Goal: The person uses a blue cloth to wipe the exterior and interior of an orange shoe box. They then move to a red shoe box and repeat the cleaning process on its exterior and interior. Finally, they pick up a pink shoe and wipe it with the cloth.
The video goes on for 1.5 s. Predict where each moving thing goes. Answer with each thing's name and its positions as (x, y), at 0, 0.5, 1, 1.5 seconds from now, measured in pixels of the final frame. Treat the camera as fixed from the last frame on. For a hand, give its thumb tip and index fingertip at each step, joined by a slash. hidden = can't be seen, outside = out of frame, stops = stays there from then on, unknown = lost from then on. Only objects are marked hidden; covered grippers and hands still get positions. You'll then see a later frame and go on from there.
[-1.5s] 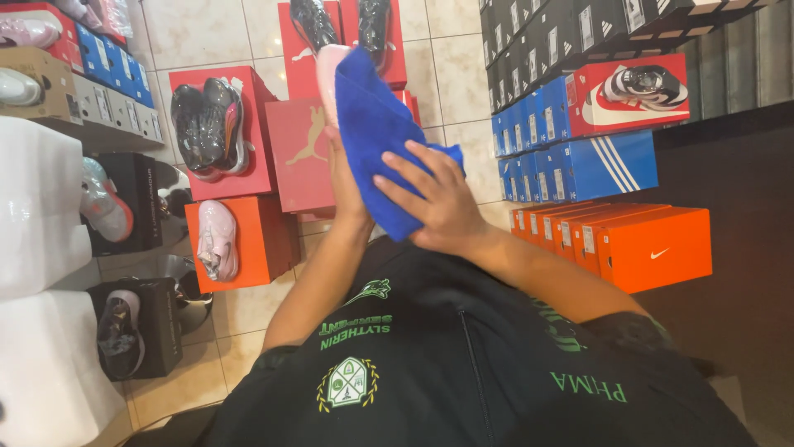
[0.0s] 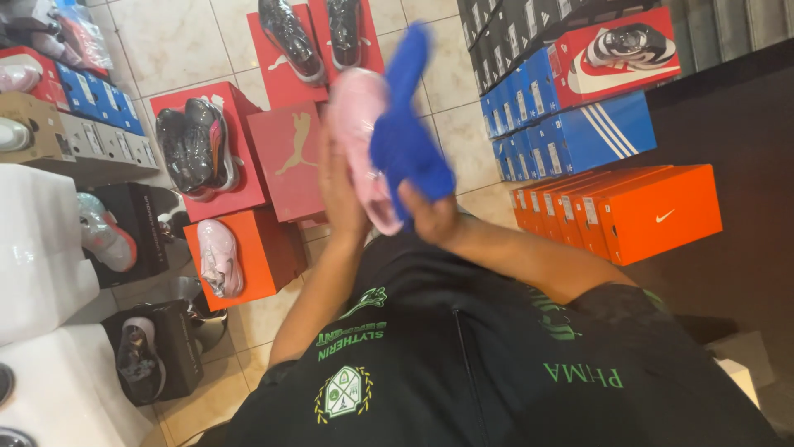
pink sneaker: (360, 143) (405, 100) (387, 143) (400, 134)
blue cloth: (409, 137) (371, 134) (438, 139) (447, 135)
left hand: (340, 146)/(332, 113) (371, 149)/(369, 114) (362, 146)/(349, 99) (406, 155)/(380, 109)
right hand: (404, 187)/(417, 145) (399, 228)/(373, 163) (439, 141)/(422, 127) (439, 148)/(446, 131)

